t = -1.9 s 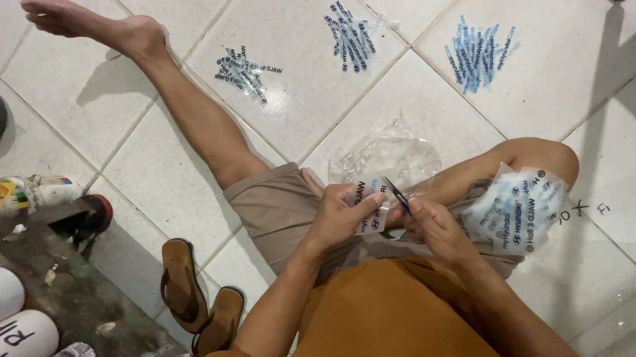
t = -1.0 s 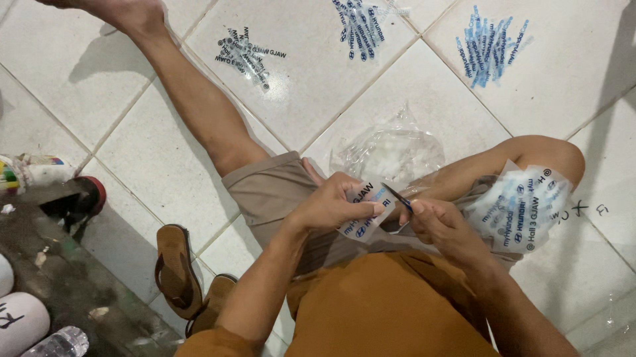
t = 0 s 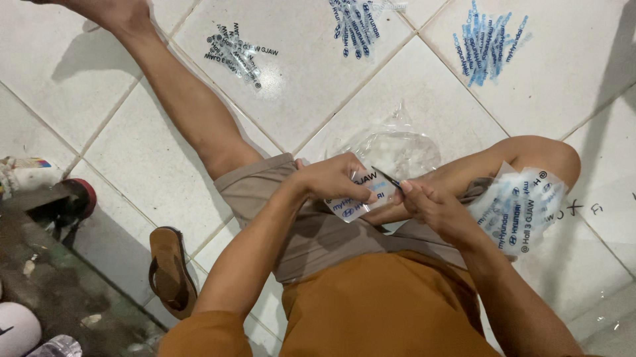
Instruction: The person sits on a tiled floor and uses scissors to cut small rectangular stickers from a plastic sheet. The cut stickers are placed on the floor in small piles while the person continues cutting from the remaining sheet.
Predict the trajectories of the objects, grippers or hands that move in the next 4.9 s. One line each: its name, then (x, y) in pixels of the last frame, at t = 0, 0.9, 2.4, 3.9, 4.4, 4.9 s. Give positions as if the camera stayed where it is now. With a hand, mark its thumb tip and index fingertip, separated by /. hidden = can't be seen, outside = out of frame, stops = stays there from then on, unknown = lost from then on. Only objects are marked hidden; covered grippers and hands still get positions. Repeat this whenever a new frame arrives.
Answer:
blue-handled snip scissors: (392, 180) (415, 169) (404, 197) (386, 188) (387, 168) (363, 179)
clear printed Hyundai sticker sheet: (359, 194) (360, 172) (364, 175) (368, 189) (365, 194) (323, 172)
left hand: (371, 198)/(366, 200) (392, 182)/(387, 174) (376, 196)/(377, 189) (385, 214)/(382, 213) (380, 218)/(376, 218) (333, 199)/(334, 203)
right hand: (402, 177)/(396, 197) (421, 180)/(396, 183) (420, 199)/(401, 218) (389, 178)/(377, 209) (396, 171)/(376, 188) (373, 171)/(358, 196)

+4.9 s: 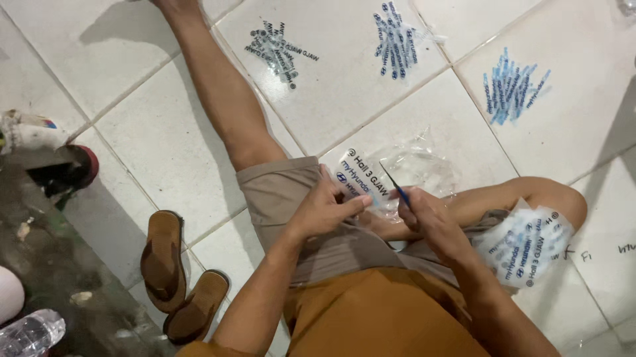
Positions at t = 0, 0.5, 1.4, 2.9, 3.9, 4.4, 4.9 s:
blue-handled snip scissors: (399, 190) (381, 200) (373, 198) (282, 61) (366, 123) (376, 137) (374, 138)
clear printed Hyundai sticker sheet: (362, 178) (345, 168) (344, 175) (275, 62) (313, 80) (347, 97) (346, 98)
left hand: (368, 206)/(367, 209) (356, 186)/(354, 194) (354, 199)/(356, 197) (286, 87)/(282, 93) (321, 108)/(322, 111) (352, 128)/(352, 130) (351, 130)/(352, 131)
right hand: (413, 184)/(390, 206) (394, 200)/(384, 227) (380, 198)/(366, 222) (286, 49)/(287, 79) (381, 123)/(361, 140) (394, 141)/(372, 159) (392, 140)/(372, 160)

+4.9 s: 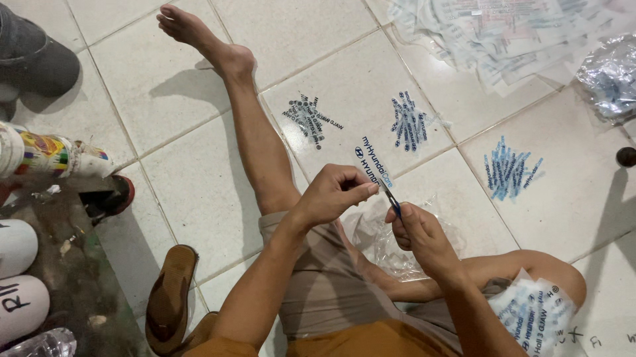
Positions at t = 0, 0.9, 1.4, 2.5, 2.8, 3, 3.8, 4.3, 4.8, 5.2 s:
blue-handled snip scissors: (392, 199) (394, 200) (400, 199) (411, 208) (457, 193) (509, 178) (568, 175) outside outside outside
clear printed Hyundai sticker sheet: (372, 165) (379, 176) (391, 184) (415, 205) (463, 196) (505, 181) (446, 153) (420, 124) hidden hidden
left hand: (374, 191)/(374, 192) (385, 205)/(383, 208) (392, 206)/(388, 204) (411, 208)/(403, 219) (459, 195)/(448, 205) (502, 179)/(492, 183) (449, 148)/(442, 151) (416, 134)/(408, 128) (420, 181)/(415, 176) (492, 304)/(494, 292)
right hand: (408, 203)/(388, 219) (409, 205)/(389, 222) (416, 203)/(397, 222) (428, 211)/(416, 235) (471, 197)/(458, 222) (519, 181)/(507, 202) (580, 179)/(549, 185) outside/(624, 299) outside (539, 350)/(541, 354)

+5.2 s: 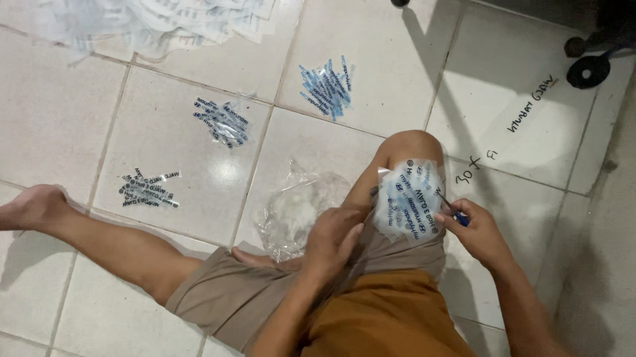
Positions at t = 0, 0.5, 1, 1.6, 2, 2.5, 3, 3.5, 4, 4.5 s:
blue-handled snip scissors: (454, 210) (463, 204) (357, 211) (334, 234) (320, 238) (320, 233) (314, 230) (303, 238) (302, 237) (307, 235)
clear printed Hyundai sticker sheet: (409, 206) (414, 213) (318, 233) (272, 226) (275, 226) (278, 228) (275, 232) (273, 250) (273, 246) (273, 253)
left hand: (362, 226)/(359, 213) (405, 232)/(396, 205) (335, 240)/(336, 244) (290, 228)/(300, 232) (294, 228)/(302, 233) (299, 225)/(307, 241) (298, 228)/(305, 242) (287, 235)/(291, 249) (282, 246)/(290, 259) (283, 238)/(293, 257)
right hand: (437, 215)/(444, 215) (438, 214)/(441, 210) (341, 223)/(338, 220) (339, 234)/(318, 243) (328, 242)/(318, 258) (328, 237)/(320, 257) (322, 237)/(319, 258) (309, 243)/(307, 262) (309, 243)/(307, 263) (313, 240)/(308, 258)

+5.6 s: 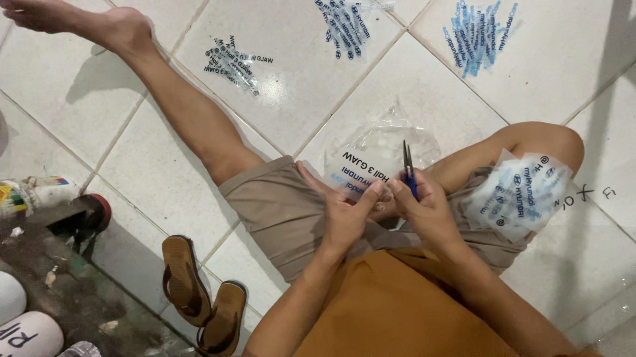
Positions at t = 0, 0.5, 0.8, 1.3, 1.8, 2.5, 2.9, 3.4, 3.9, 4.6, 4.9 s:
blue-handled snip scissors: (409, 173) (405, 197) (403, 199) (400, 199) (395, 192) (391, 180) (401, 167) (384, 182) (353, 205) (350, 199) (342, 192)
clear printed Hyundai sticker sheet: (362, 177) (366, 175) (365, 178) (367, 181) (372, 188) (376, 194) (381, 199) (335, 175) (319, 174) (320, 179) (320, 182)
left hand: (379, 183)/(329, 166) (381, 181)/(381, 193) (382, 186)/(380, 191) (384, 192)/(381, 194) (391, 207)/(387, 206) (391, 216)/(386, 213) (391, 224)/(386, 217) (340, 193)/(337, 203) (328, 189)/(327, 200) (331, 195)/(332, 203) (331, 200)/(332, 208)
right hand: (393, 176)/(392, 183) (416, 194)/(396, 214) (417, 198)/(398, 217) (411, 198)/(396, 220) (406, 195)/(394, 219) (397, 179)/(384, 200) (403, 174)/(395, 189) (393, 188)/(382, 218) (363, 208)/(365, 235) (359, 203)/(353, 226) (350, 198)/(347, 222)

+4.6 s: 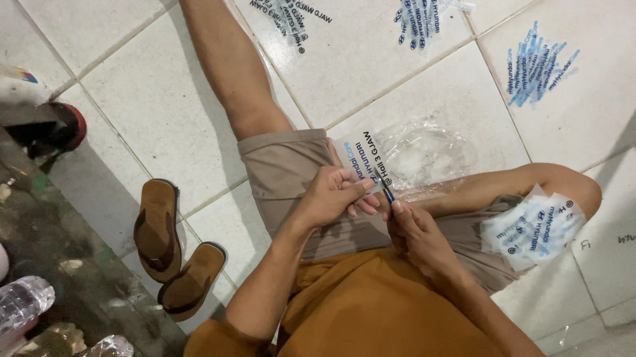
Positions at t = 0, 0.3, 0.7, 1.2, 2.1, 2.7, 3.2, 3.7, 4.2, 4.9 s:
blue-handled snip scissors: (389, 193) (384, 184) (373, 176) (345, 140) outside (352, 52) (365, 94) (365, 90) (367, 79) (377, 72)
clear printed Hyundai sticker sheet: (365, 165) (365, 168) (355, 166) (335, 148) (274, 24) (294, 17) (337, 36) (339, 39) (353, 57) (367, 65)
left hand: (373, 184)/(369, 192) (372, 190)/(368, 198) (361, 164)/(353, 178) (339, 141)/(340, 152) (274, 19)/(273, 35) (298, 50)/(303, 56) (340, 65)/(341, 77) (342, 69)/(344, 82) (358, 83)/(358, 95) (359, 56)/(355, 76)
right hand: (397, 200)/(383, 221) (391, 193)/(380, 216) (385, 188)/(370, 211) (358, 148)/(350, 177) (283, 6)/(282, 30) (367, 36)/(339, 65) (384, 98)/(361, 121) (385, 97)/(361, 123) (385, 89)/(361, 115) (395, 80)/(372, 112)

